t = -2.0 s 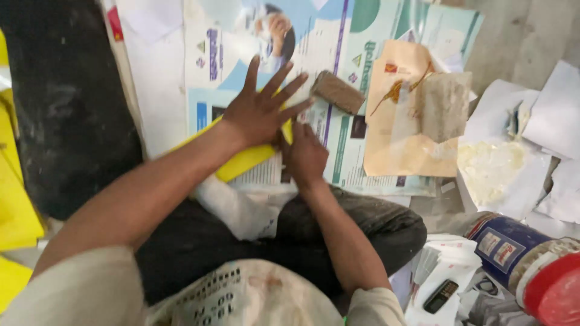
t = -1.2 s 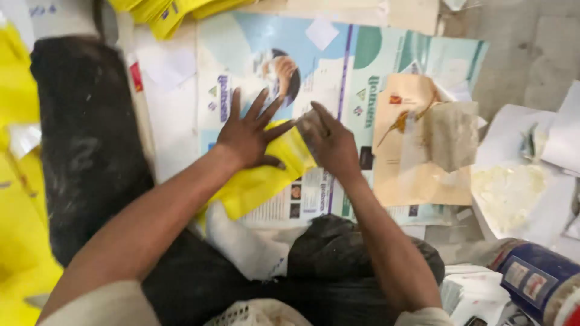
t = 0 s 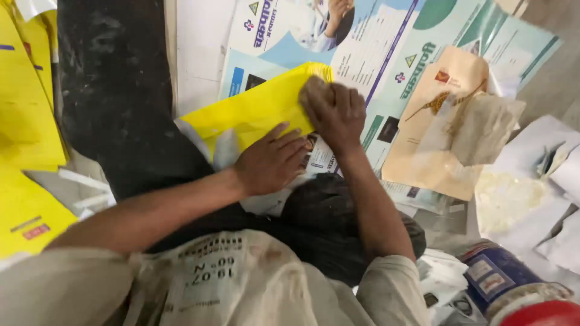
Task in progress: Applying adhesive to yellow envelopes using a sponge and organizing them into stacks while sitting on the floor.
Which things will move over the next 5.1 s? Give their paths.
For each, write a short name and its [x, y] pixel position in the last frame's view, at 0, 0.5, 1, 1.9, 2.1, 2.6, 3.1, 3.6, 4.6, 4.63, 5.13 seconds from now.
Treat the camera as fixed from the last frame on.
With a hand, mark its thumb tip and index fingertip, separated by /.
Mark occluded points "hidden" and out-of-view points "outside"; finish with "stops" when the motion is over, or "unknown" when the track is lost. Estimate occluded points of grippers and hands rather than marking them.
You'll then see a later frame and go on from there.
brown sponge block: [315, 94] [345, 31] stops
thin stack of yellow envelopes: [254, 110] [241, 135] [266, 153] [293, 123] [282, 122] [274, 121] [293, 114] [290, 107] [270, 98] [268, 95] [265, 97]
left hand: [292, 222]/[291, 187] [343, 143]/[336, 103] [277, 154]/[282, 139] [300, 115]/[309, 82] [269, 164]/[292, 121] [273, 134]/[283, 107] [285, 132]/[280, 130] [288, 160]/[291, 128] [271, 167]/[270, 142] [272, 166]/[270, 141] [281, 167]/[280, 135]
right hand: [303, 106]/[309, 94] [352, 113]/[361, 101] [323, 181]/[360, 146] [278, 175]/[290, 175] [271, 177]/[285, 181] [307, 109]/[316, 78] [355, 122]/[364, 110] [522, 217]/[537, 204] [291, 115]/[266, 81] [291, 116]/[267, 84] [279, 117]/[283, 106]

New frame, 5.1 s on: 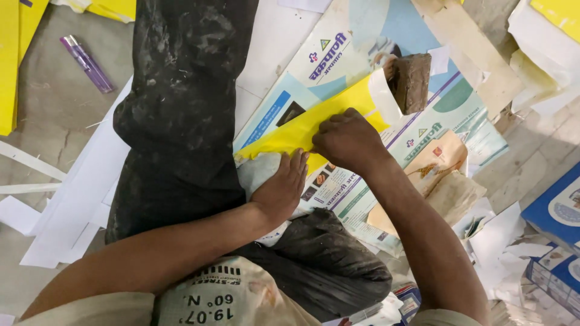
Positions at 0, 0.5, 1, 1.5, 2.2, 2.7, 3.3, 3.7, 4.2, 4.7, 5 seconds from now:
thin stack of yellow envelopes: [313, 127] [315, 131] [303, 133] [309, 157] [321, 167] [298, 174] stops
yellow envelope with white flaps: hidden hidden hidden hidden [309, 132] [287, 84] [309, 116] [302, 116] [300, 118] [289, 103] [301, 112]
left hand: [292, 198]/[304, 166] [289, 197]/[304, 169] [352, 173]/[365, 122] [278, 249]/[291, 211] [313, 155]/[303, 135] [306, 142]/[305, 123] [366, 138]/[373, 110] [359, 134]/[361, 105] [353, 138]/[352, 108] [387, 161]/[400, 127] [320, 142]/[341, 117]
right hand: [317, 153]/[324, 144] [364, 130]/[366, 126] [390, 234]/[414, 227] outside [307, 218]/[317, 196] [413, 269]/[427, 261] [368, 217]/[378, 200] [352, 165]/[350, 160] [382, 202]/[379, 197] [362, 198]/[368, 190] [360, 201]/[382, 181]

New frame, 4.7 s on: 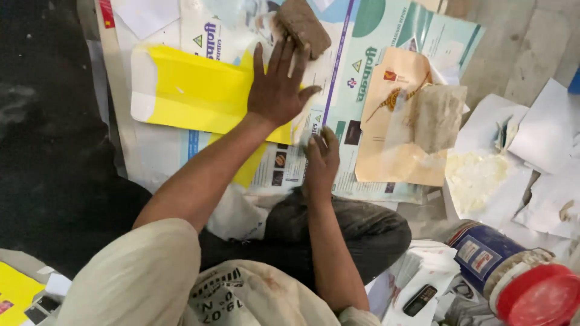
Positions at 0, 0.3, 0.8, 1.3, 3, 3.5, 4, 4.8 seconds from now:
thin stack of yellow envelopes: [243, 145] [243, 145] [243, 145] [271, 108] stops
yellow envelope with white flaps: [216, 93] [225, 98] [235, 72] [268, 99] [272, 108] stops
left hand: [315, 92]/[301, 51] [225, 112]/[236, 78] [285, 112]/[286, 101] [250, 131]/[234, 102] [361, 46]/[384, 22] outside outside outside
right hand: [313, 141]/[323, 130] [294, 145]/[309, 114] [292, 169]/[296, 149] [292, 145]/[297, 120] unknown

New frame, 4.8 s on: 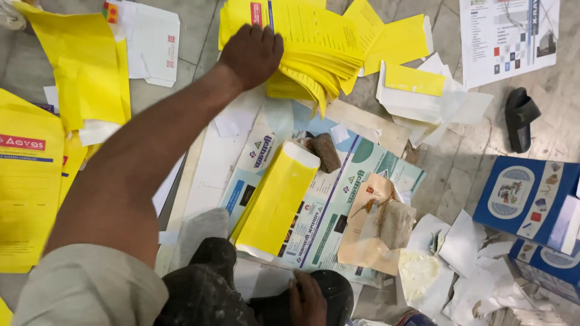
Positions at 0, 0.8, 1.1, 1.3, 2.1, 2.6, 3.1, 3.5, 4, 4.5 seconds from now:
thick stack of yellow envelopes: [295, 45] [255, 184] [241, 204] [277, 213] [269, 192] [258, 177] [248, 195] [243, 204] [244, 201] [237, 180]
left hand: [273, 50]/[274, 33] [234, 201]/[246, 176] [264, 227]/[266, 222] [311, 250]/[335, 239] [262, 208]/[255, 184] [271, 229]/[293, 215] [188, 174]/[191, 156] [215, 194]/[213, 176] [220, 215]/[221, 176] [236, 194]/[216, 166]
right hand: [294, 281]/[299, 271] [320, 244]/[345, 234] [279, 241]/[289, 219] [292, 242]/[297, 225] [276, 208]/[281, 199] [278, 218]/[288, 199] [333, 192]/[321, 178] [317, 189]/[299, 183] [290, 228]/[300, 199] [269, 201]/[283, 195]

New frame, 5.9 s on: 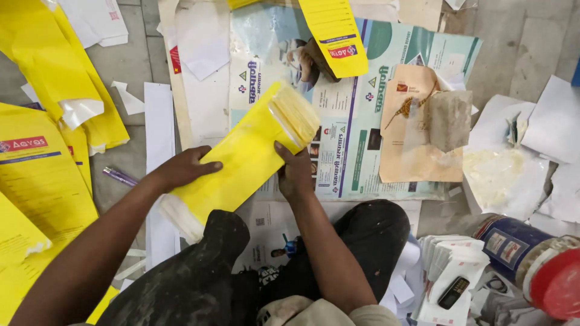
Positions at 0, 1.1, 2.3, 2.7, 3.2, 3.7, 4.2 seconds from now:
thick stack of yellow envelopes: [240, 163] [257, 123] [237, 148] [231, 146] [228, 144] [231, 140] [224, 143]
left hand: [224, 163]/[217, 159] [237, 122]/[241, 103] [209, 179]/[223, 155] [212, 174]/[227, 151] [230, 170]/[230, 142] [227, 138]/[227, 106] [216, 175]/[228, 144]
right hand: [274, 143]/[280, 130] [337, 126]/[313, 121] [272, 182]/[269, 176] [294, 148]/[300, 125] [330, 140]/[336, 127] [334, 113]/[336, 112] [351, 134]/[354, 127]

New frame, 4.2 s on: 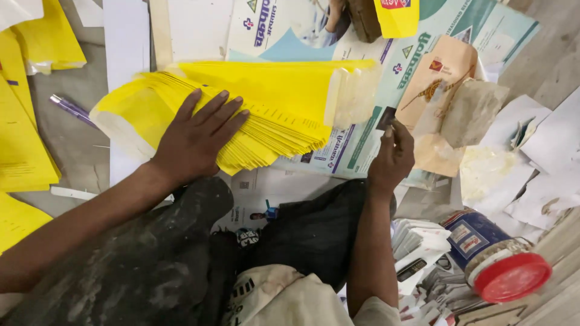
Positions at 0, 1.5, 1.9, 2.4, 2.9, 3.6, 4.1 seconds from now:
yellow envelope with red logo: hidden hidden [282, 97] [265, 27] [279, 42] [279, 42] hidden
left hand: [221, 147]/[243, 114] [242, 140]/[250, 110] [221, 147]/[241, 123] [219, 139]/[246, 124] [239, 137]/[257, 114] [236, 146]/[244, 126] [239, 144]/[252, 113]
right hand: [388, 130]/[392, 122] [341, 110]/[343, 101] [314, 109]/[325, 96] [351, 38]/[362, 23] [368, 111]/[371, 100] [326, 77]/[331, 77] [346, 91]/[339, 83]

